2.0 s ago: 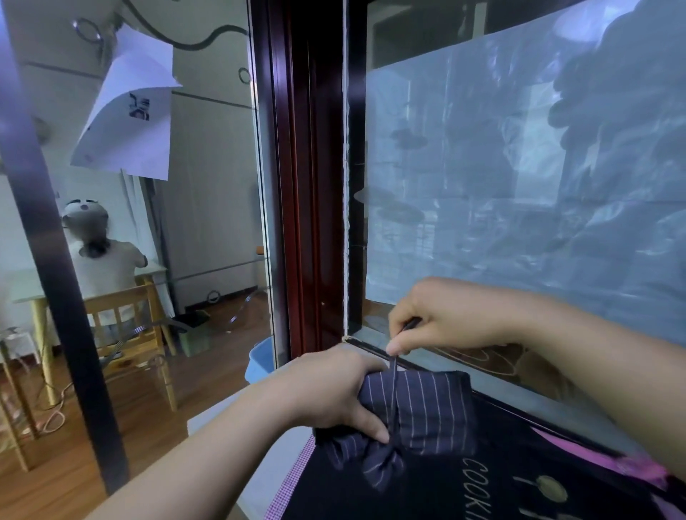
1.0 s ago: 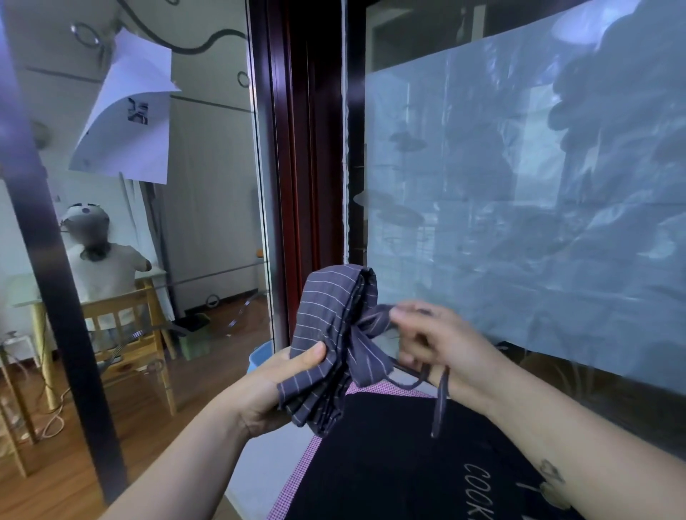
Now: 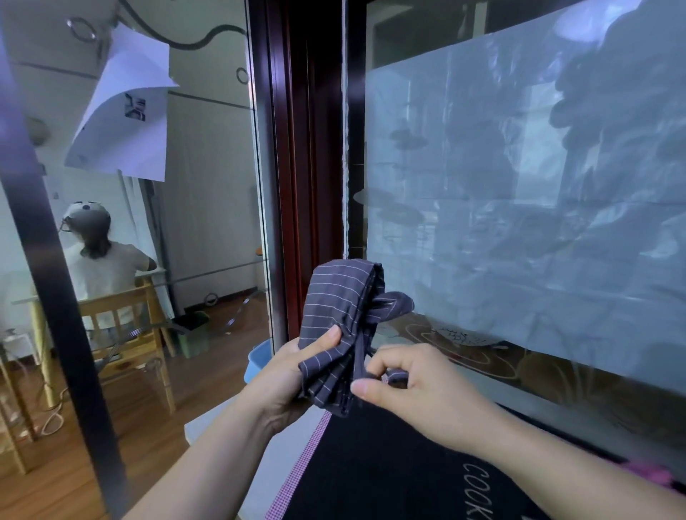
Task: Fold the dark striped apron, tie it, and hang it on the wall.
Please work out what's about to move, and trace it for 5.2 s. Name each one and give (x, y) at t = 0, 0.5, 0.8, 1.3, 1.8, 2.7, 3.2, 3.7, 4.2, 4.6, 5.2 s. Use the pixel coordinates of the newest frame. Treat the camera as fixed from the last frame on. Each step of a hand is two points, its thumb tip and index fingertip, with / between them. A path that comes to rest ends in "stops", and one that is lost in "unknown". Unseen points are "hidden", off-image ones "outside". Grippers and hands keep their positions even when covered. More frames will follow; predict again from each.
dark striped apron: (341, 332) (336, 345) (366, 370) (414, 400) (352, 323) (359, 338) (372, 383) (366, 361) (361, 352) (371, 373) (370, 357)
left hand: (343, 336)/(357, 340) (344, 358)/(343, 358) (375, 384)/(368, 374) (402, 435)/(387, 378) (359, 347)/(351, 311) (364, 353)/(350, 320) (395, 387)/(374, 343) (382, 366)/(354, 319) (370, 355)/(346, 313) (376, 378)/(368, 334) (377, 359)/(382, 336)
right hand: (347, 379)/(367, 400) (394, 347)/(418, 351) (367, 313)/(385, 325) (372, 319)/(384, 340) (369, 330)/(377, 361) (388, 341)/(416, 355) (362, 374)/(393, 372) (366, 348)/(367, 343) (377, 340)/(366, 337) (387, 360)/(381, 372) (384, 339)/(380, 340)

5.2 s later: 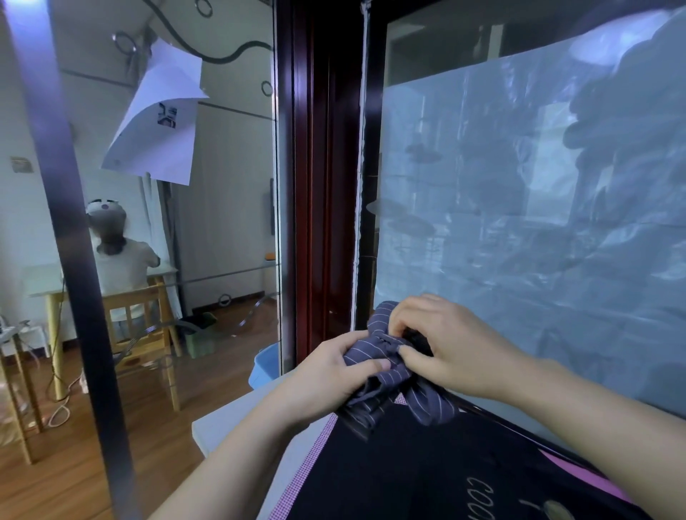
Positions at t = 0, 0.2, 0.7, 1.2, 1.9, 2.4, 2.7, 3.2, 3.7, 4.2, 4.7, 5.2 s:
dark striped apron: (386, 359) (386, 360) (346, 317) (378, 343) (374, 337) (372, 338) (375, 345) (374, 336) (347, 322) (384, 304) (574, 264) outside
left hand: (392, 362)/(397, 340) (391, 359)/(398, 341) (356, 315)/(372, 308) (379, 351)/(387, 328) (383, 345)/(380, 316) (384, 344)/(373, 308) (387, 353)/(375, 312) (378, 331)/(386, 326) (364, 344)/(378, 331) (388, 300)/(400, 299) (588, 273)/(590, 265) outside
right hand: (400, 343)/(395, 344) (399, 345)/(379, 348) (379, 320)/(374, 328) (391, 263)/(379, 274) (380, 331)/(378, 303) (392, 324)/(386, 319) (387, 344)/(375, 327) (379, 305)/(374, 309) (374, 320)/(387, 305) (411, 276)/(420, 283) (583, 217)/(567, 218) outside

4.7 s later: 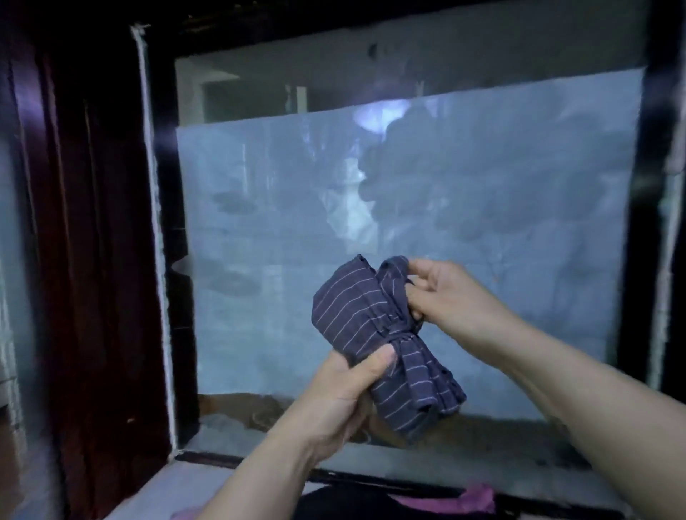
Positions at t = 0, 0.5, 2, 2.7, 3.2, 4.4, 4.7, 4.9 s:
dark striped apron: (386, 341) (497, 292) hidden outside hidden hidden hidden hidden
left hand: (399, 354)/(399, 335) (505, 293)/(521, 281) unknown
right hand: (384, 286)/(370, 289) (549, 237)/(523, 252) unknown

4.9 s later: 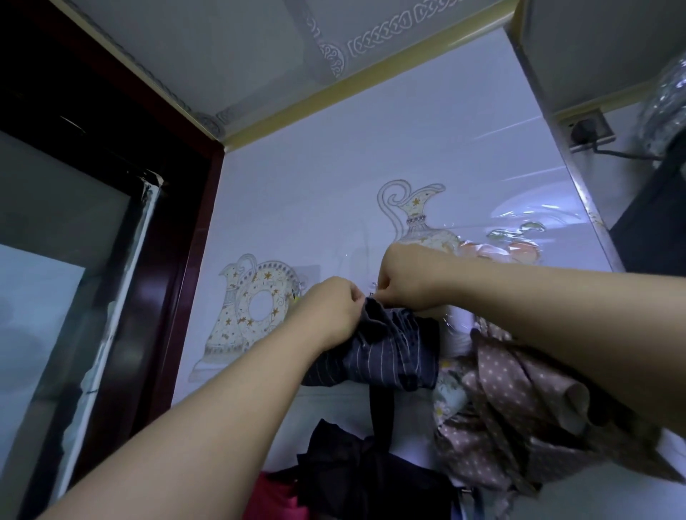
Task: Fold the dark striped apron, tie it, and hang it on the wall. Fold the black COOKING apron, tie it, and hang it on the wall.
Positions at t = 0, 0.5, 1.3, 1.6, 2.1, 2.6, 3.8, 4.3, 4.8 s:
dark striped apron: (381, 348) (371, 364) hidden hidden hidden hidden hidden hidden hidden
left hand: (360, 301)/(368, 313) (334, 310)/(341, 277) unknown
right hand: (365, 297)/(399, 299) (341, 306)/(350, 290) unknown

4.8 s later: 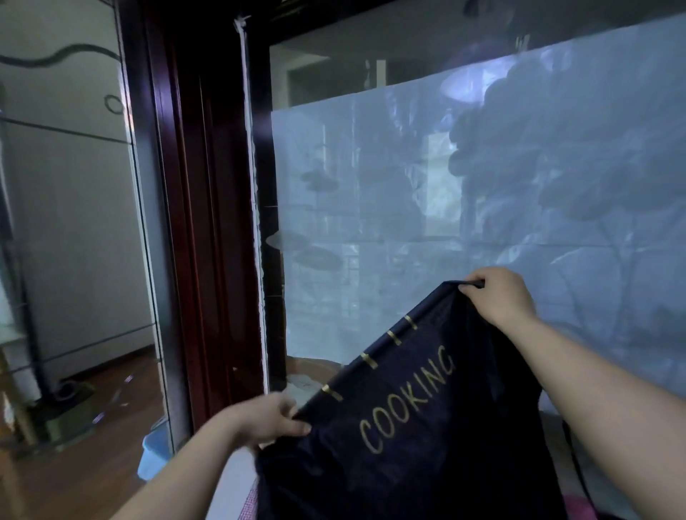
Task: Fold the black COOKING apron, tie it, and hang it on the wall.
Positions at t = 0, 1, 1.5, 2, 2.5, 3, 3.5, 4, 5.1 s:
black COOKING apron: (423, 440) (382, 415) (374, 424) (383, 430) (353, 415) (346, 397) (328, 345) (312, 500) outside
left hand: (311, 425)/(299, 431) (224, 320)/(239, 315) (239, 301)/(238, 328) (241, 336)/(250, 336) (226, 313)/(227, 314) (240, 304)/(243, 306) (222, 273)/(229, 277) outside outside
right hand: (462, 284)/(462, 291) (488, 308)/(481, 305) (485, 329)/(487, 322) (492, 317)/(490, 321) (474, 323)/(473, 327) (459, 314)/(459, 315) (425, 282)/(417, 287) outside outside/(382, 518)

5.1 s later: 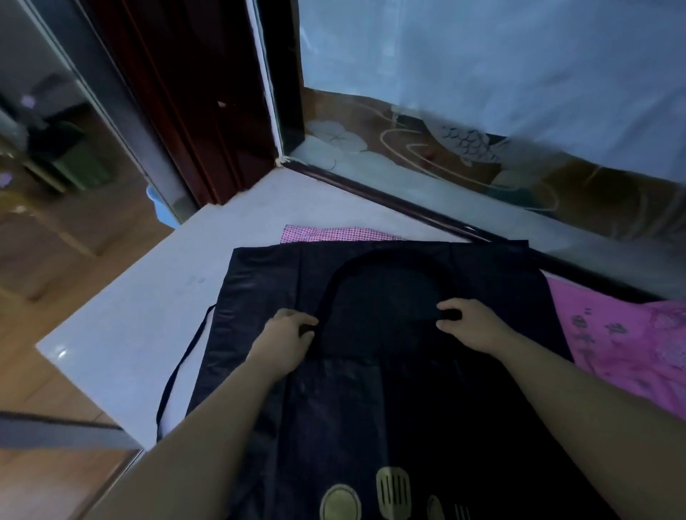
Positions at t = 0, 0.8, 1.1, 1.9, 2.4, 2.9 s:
black COOKING apron: (386, 386) (380, 335) (380, 332) (399, 358) stops
left hand: (310, 331)/(316, 320) (344, 269)/(336, 245) (353, 267)/(347, 239) (368, 373)/(356, 342) (339, 513)/(352, 457) (234, 496)/(275, 447)
right hand: (436, 321)/(436, 303) (407, 260)/(416, 240) (402, 269)/(408, 246) (413, 333)/(417, 306) outside/(410, 445) (465, 503)/(428, 469)

